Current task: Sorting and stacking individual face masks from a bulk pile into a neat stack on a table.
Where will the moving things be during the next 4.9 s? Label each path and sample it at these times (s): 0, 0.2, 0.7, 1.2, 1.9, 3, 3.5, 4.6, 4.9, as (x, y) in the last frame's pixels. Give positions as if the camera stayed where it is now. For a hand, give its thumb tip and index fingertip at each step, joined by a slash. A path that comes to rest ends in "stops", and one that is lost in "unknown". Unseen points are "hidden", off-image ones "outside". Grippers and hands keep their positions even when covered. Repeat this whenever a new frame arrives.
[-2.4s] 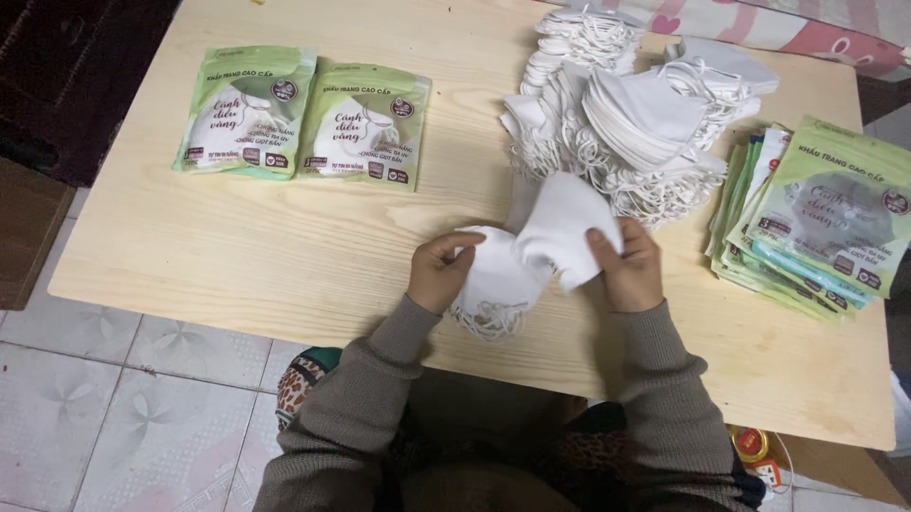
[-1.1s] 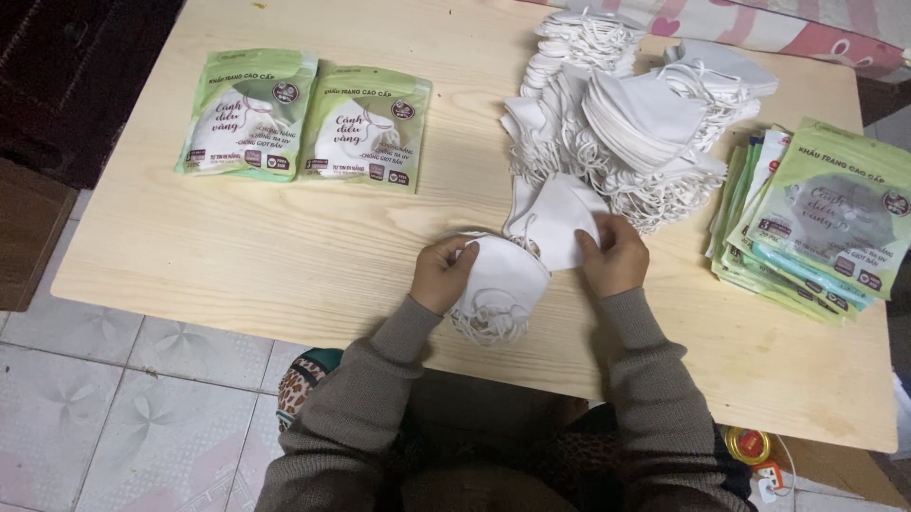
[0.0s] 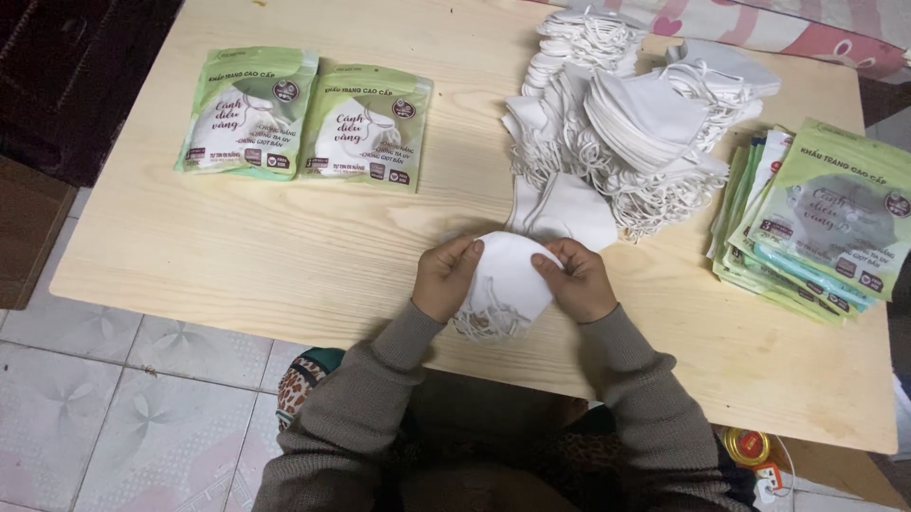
white face mask: (575, 213) (575, 213) (565, 218) (591, 224) (520, 271) (515, 273) (543, 252) (507, 275) hidden
right hand: (535, 255)/(540, 253) (572, 235)/(583, 225) (583, 232)/(609, 214) (637, 220)/(655, 212) (553, 254)/(565, 247) (549, 251)/(558, 249) (588, 235)/(593, 230) (568, 230)/(583, 216) (562, 239)/(583, 212)

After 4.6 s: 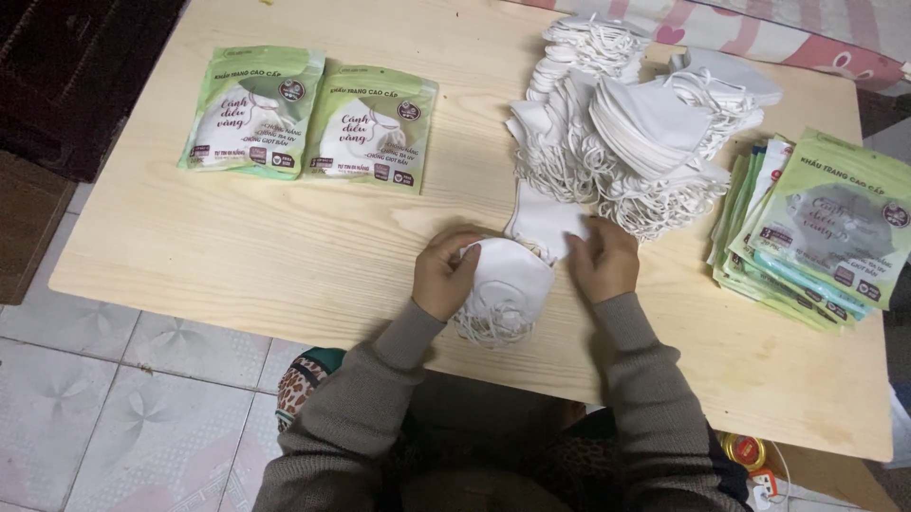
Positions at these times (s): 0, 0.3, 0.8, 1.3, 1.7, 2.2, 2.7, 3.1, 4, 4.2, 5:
stack of white face masks: (504, 287) (505, 288) (507, 286) (505, 285) (500, 288) (504, 284) (508, 283) (507, 280) (499, 280) (500, 280) (462, 254)
white face mask: (548, 220) (548, 220) (546, 225) (577, 232) (505, 262) (511, 260) (513, 267) hidden hidden hidden hidden
white face mask: hidden hidden hidden hidden (552, 217) (552, 217) (546, 219) (560, 227) (503, 256) (504, 257) hidden
left hand: (476, 244)/(483, 236) (478, 245)/(488, 237) (479, 246)/(487, 237) (467, 238)/(479, 231) (466, 236)/(485, 240) (471, 239)/(481, 241) (472, 242)/(480, 237) (472, 236)/(480, 220) (456, 229)/(474, 232) (467, 231)/(481, 232) (409, 210)/(421, 204)
right hand: (570, 234)/(585, 220) (563, 242)/(585, 216) (570, 241)/(575, 234) (607, 248)/(614, 240) (543, 275)/(541, 268) (559, 257)/(554, 248) (554, 247)/(561, 236) (583, 245)/(590, 237) (537, 282)/(531, 279) (533, 285)/(528, 282) (491, 294)/(510, 249)

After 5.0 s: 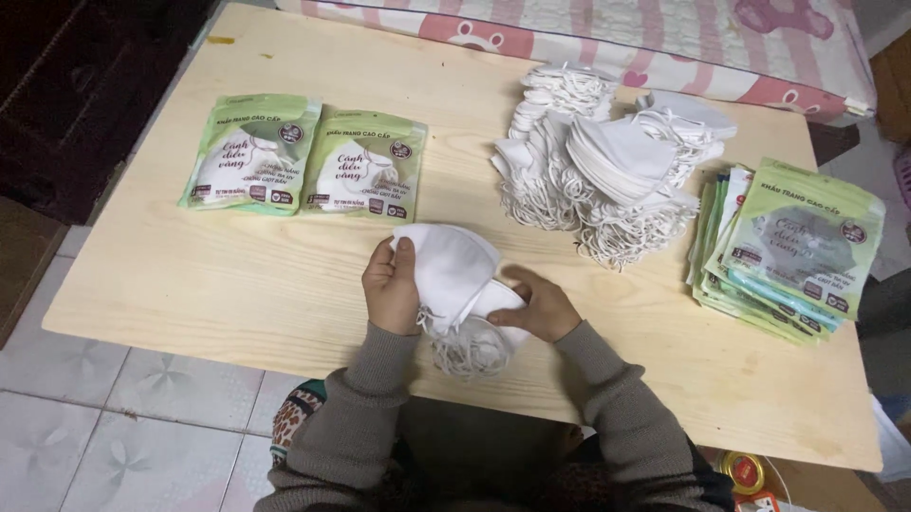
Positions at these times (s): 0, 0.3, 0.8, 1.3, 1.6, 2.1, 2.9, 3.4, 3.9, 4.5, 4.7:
stack of white face masks: (453, 282) (458, 278) (486, 298) (480, 305) (491, 307) (494, 307) (503, 317) (505, 323) stops
bundle of white face masks: (491, 320) (519, 292) (552, 243) (534, 265) stops
white face mask: hidden hidden hidden (552, 253) (552, 253) (554, 263) (505, 310) (507, 316) (504, 318) stops
left hand: (401, 241)/(412, 235) (408, 244)/(418, 238) (457, 270)/(469, 262) (447, 277)/(459, 269) (463, 276)/(472, 269) (465, 276)/(475, 270) (483, 282)/(494, 273) (486, 287)/(503, 283) (483, 284)/(498, 283) (485, 292)/(504, 293) (487, 290)/(502, 290)
right hand: (481, 319)/(498, 276) (523, 289)/(541, 263) (577, 249)/(598, 225) (574, 264)/(589, 243) (569, 261)/(581, 240) (574, 266)/(585, 258) (516, 302)/(521, 290) (521, 293)/(525, 285) (520, 291)/(519, 284) (510, 302)/(512, 292) (505, 301)/(508, 293)

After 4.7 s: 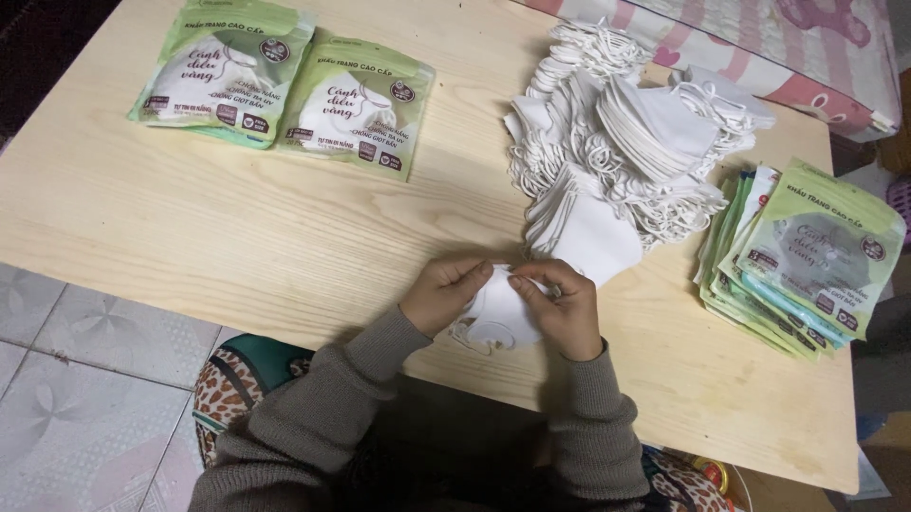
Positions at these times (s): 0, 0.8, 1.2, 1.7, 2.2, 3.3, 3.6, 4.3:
stack of white face masks: (498, 309) (492, 309) (502, 291) (502, 297) (494, 294) (504, 291) stops
white face mask: (501, 303) (495, 304) (507, 285) (507, 291) hidden hidden hidden hidden
white face mask: (596, 239) (596, 239) (596, 239) (596, 239) (585, 265) (511, 285) (509, 285) hidden
white face mask: hidden hidden hidden hidden hidden (590, 235) (589, 237) (512, 285)
left hand: (488, 264)/(505, 267) (487, 256)/(504, 254) (482, 255)/(495, 242) (478, 255)/(492, 243) (469, 253)/(481, 244) (474, 249)/(486, 244) (472, 249)/(483, 244) (466, 246)/(483, 241)
right hand: (509, 279)/(513, 271) (510, 275)/(513, 269) (570, 256)/(571, 253) (588, 261)/(624, 238) (596, 265)/(617, 262) (589, 257)/(633, 230) (609, 252)/(632, 244) (537, 282)/(544, 280)

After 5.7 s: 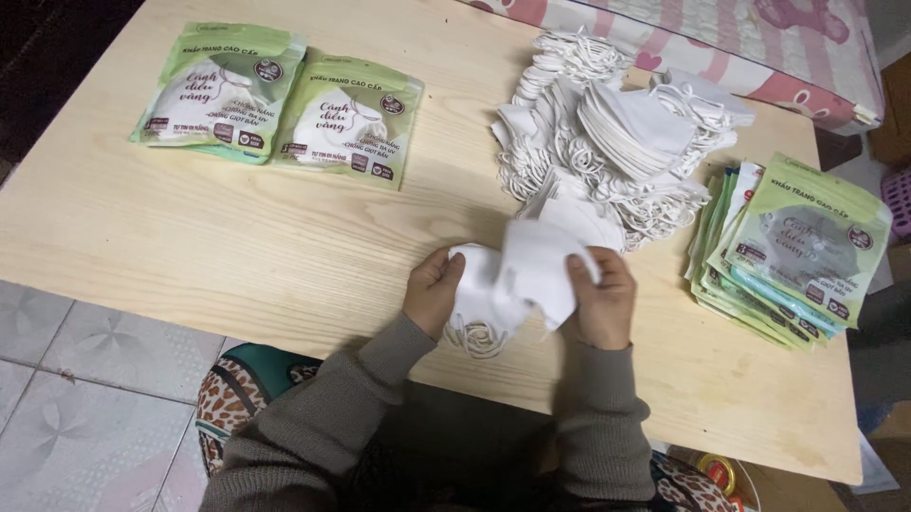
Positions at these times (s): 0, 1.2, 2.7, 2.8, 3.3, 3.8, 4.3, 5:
white face mask: (544, 267) (503, 288) hidden hidden hidden hidden hidden hidden
white face mask: hidden (574, 232) (502, 285) (503, 285) hidden hidden hidden hidden
white face mask: hidden hidden (575, 229) (575, 229) (554, 242) (555, 272) (507, 285) (502, 284)
right hand: (573, 252)/(581, 251) (575, 260)/(608, 238) (574, 250)/(588, 248) (582, 251)/(608, 240) (570, 259)/(589, 257) (582, 255)/(594, 256) (536, 265)/(545, 263) (554, 254)/(569, 252)

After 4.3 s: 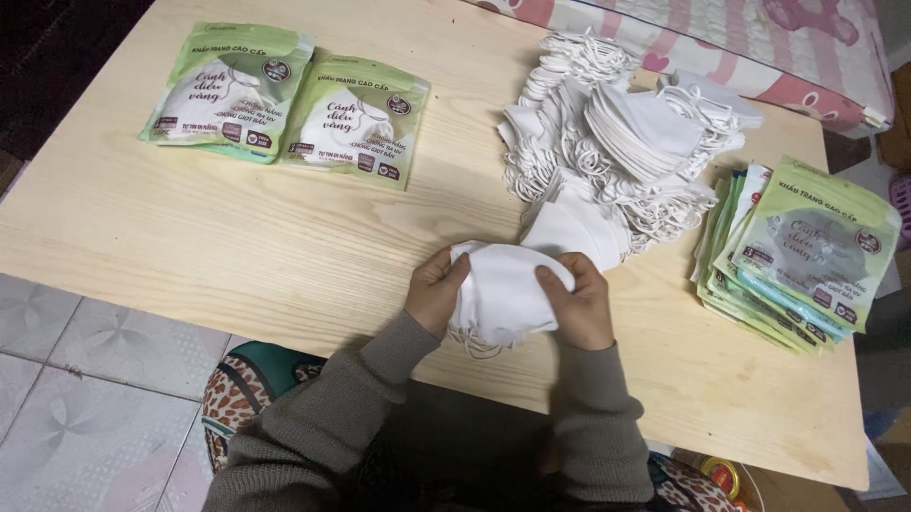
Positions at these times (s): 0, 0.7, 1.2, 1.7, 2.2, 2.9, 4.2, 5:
white face mask: (579, 230) (579, 230) (567, 244) (507, 286) (508, 287) hidden hidden hidden
white face mask: hidden hidden hidden (580, 231) (580, 231) (566, 239) (550, 272) (503, 285)
right hand: (541, 266)/(551, 265) (560, 256)/(574, 254) (601, 254)/(613, 252) (534, 265)/(541, 262) (581, 254)/(603, 242) (598, 260)/(604, 261) (591, 257)/(589, 263) (531, 274)/(539, 266)

